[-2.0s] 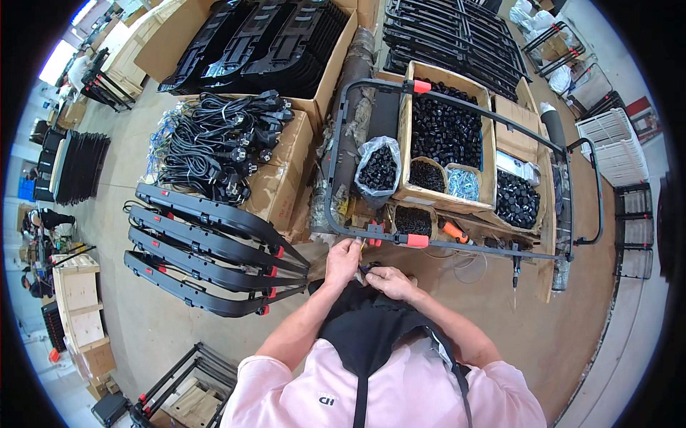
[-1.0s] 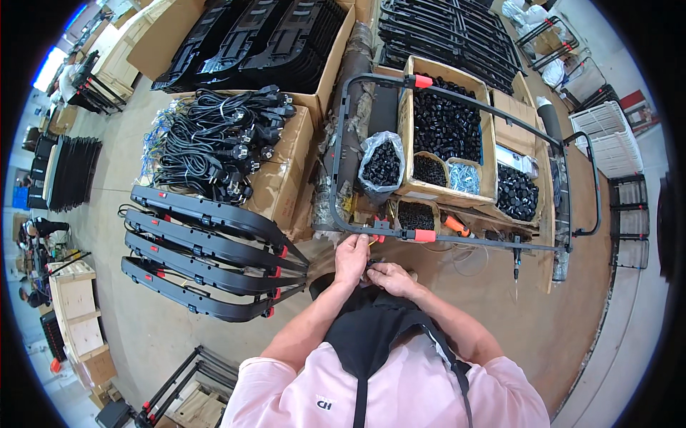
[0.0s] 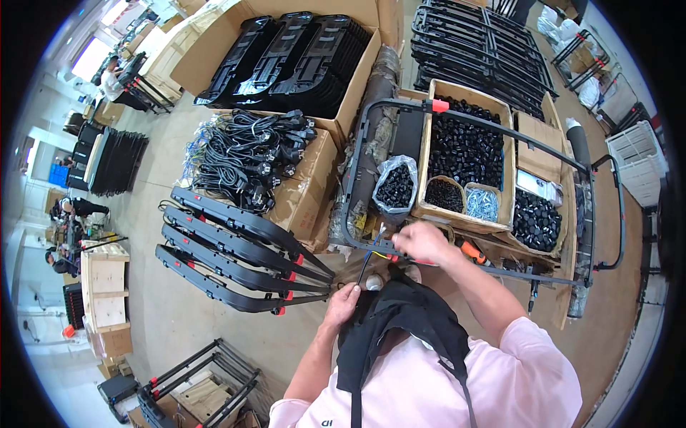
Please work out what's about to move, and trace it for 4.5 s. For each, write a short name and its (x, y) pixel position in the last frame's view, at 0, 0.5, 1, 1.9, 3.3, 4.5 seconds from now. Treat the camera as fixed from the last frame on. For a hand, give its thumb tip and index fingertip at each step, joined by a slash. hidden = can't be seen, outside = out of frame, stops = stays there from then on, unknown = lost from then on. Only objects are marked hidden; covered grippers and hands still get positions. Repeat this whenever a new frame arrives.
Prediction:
black power cord with colored wire ends: (361, 273) (363, 267) (367, 261) (370, 250) (370, 237) (371, 241)
small black cord clip: hidden hidden hidden hidden (402, 187) (405, 213)
left hand: (357, 288)/(360, 289) (361, 288)/(367, 284) (368, 277)/(373, 277) (367, 264)/(374, 261) (370, 251)/(373, 255) (372, 250)/(374, 253)
right hand: (392, 243)/(401, 248) (377, 200)/(374, 210) (361, 186)/(365, 195) (378, 186)/(378, 182) (398, 189)/(399, 188) (407, 221)/(405, 218)

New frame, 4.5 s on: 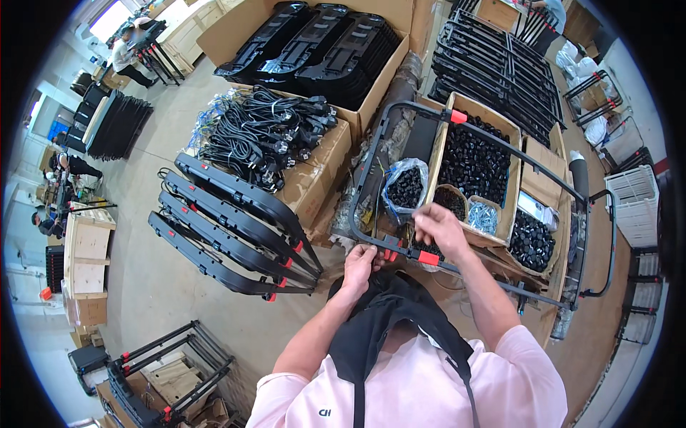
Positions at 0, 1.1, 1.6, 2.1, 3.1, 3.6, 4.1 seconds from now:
black power cord with colored wire ends: (374, 238) (379, 242) (380, 232) (370, 257) (361, 253) (372, 259) (386, 257)
small black cord clip: (415, 214) (378, 254) hidden hidden hidden hidden hidden
left hand: (373, 247)/(375, 250) (375, 252)/(377, 261) (368, 261)/(367, 262) (366, 264)/(370, 261) (363, 262)/(367, 265) (363, 267)/(367, 272) (385, 266)/(390, 272)
right hand: (417, 222)/(415, 219) (381, 256)/(374, 255) (373, 254)/(366, 249) (378, 255)/(377, 247) (369, 260)/(364, 255) (385, 276)/(398, 266) (412, 262)/(418, 263)

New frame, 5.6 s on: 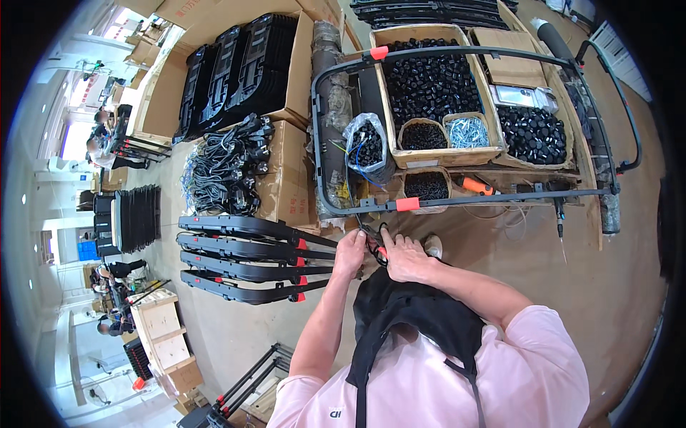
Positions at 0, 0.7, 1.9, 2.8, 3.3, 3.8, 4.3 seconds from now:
black power cord with colored wire ends: (359, 225) (347, 212) (354, 226) (363, 220) (353, 218) stops
red-handled pliers: (378, 249) (374, 243) (371, 240) (408, 211) (393, 203) stops
left hand: (362, 231)/(370, 236) (347, 196)/(347, 197) (368, 184)/(361, 191) (369, 185)/(360, 194) (363, 188)/(354, 199) (367, 189)/(359, 198) (274, 97)/(261, 89)
right hand: (393, 264)/(389, 230) (381, 263)/(383, 227) (365, 261)/(375, 224) (397, 220)/(409, 216) (357, 228)/(357, 236) (362, 222)/(362, 230) (392, 220)/(390, 216)

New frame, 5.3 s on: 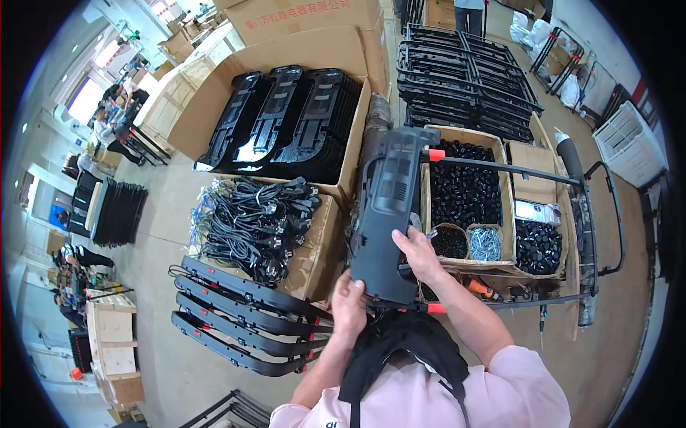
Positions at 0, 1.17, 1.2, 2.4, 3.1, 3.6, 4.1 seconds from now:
black vented plastic cover: (388, 214) (377, 230) stops
orange power screwdriver: (480, 289) (480, 289) (480, 289) (493, 288) (491, 321) (500, 333) (518, 306)
left hand: (359, 282)/(352, 267) (373, 306)/(370, 299) (383, 314)/(382, 310) (441, 297)/(440, 286) (442, 277)/(447, 279) (440, 275)/(447, 275) (442, 297)/(448, 295)
right hand: (397, 235)/(391, 235) (446, 251)/(444, 247) (459, 257)/(454, 256) (490, 283)/(487, 286) (482, 323)/(480, 314) (478, 347)/(486, 326) (498, 314)/(506, 290)

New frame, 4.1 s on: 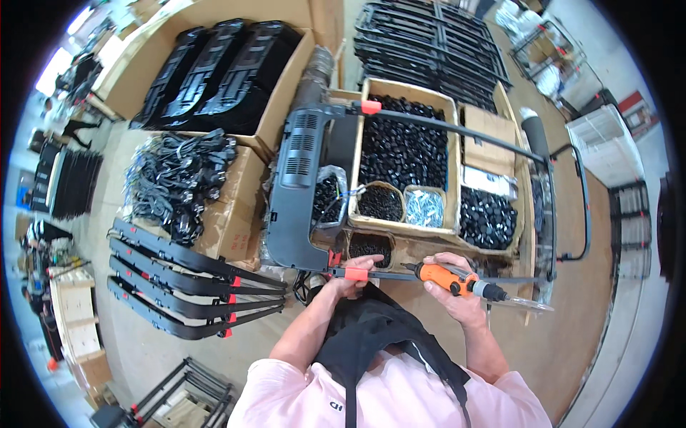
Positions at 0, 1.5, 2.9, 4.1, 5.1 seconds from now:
orange power screwdriver: (448, 280) (355, 186) (306, 158) (385, 236) (399, 260)
handful of black screws: hidden (311, 213) (316, 212) (335, 257) (321, 297)
left hand: (372, 262)/(380, 260) (301, 192)/(312, 191) (309, 195)/(323, 191) (316, 239)/(332, 238) (313, 277)/(326, 275)
right hand: (426, 287)/(437, 259) (328, 201)/(332, 164) (279, 172)/(279, 153) (360, 257)/(363, 222) (370, 279)/(381, 242)

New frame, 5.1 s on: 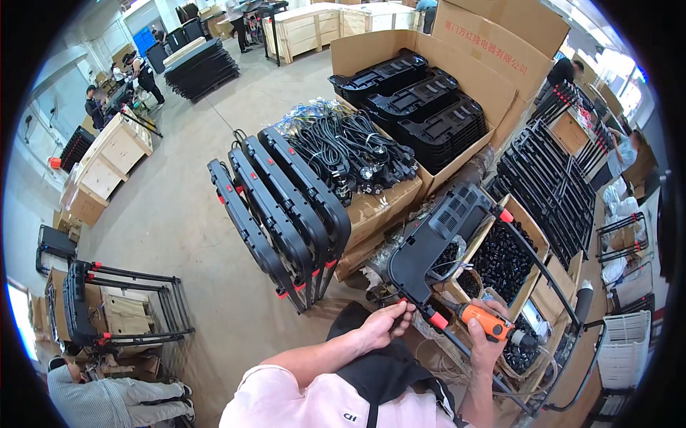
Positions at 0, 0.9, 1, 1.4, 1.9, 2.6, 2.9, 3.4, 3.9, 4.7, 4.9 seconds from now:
orange power screwdriver: (487, 323) (466, 325) (463, 323) (458, 317) (449, 315) (444, 310) (456, 310) (447, 310) (439, 304) (425, 295) (430, 292)
handful of black screws: (397, 322) (384, 304) hidden hidden hidden (388, 307) (393, 317) (396, 310) (396, 315) stops
left hand: (403, 303)/(413, 309) (392, 287)/(396, 293) (405, 283)/(409, 287) (420, 287)/(424, 288) (422, 291)/(425, 289) (397, 293)/(404, 296) (403, 299)/(409, 304) (399, 288)/(407, 296) (398, 294)/(408, 304) (394, 299)/(405, 306) (397, 300)/(408, 306)
right hand: (472, 322)/(489, 303) (449, 323)/(466, 306) (448, 321)/(464, 304) (441, 316)/(456, 300) (431, 314)/(444, 296) (428, 312)/(437, 296) (436, 312)/(450, 291) (428, 311)/(441, 290) (422, 304)/(435, 285) (410, 295)/(417, 280) (413, 293)/(422, 275)

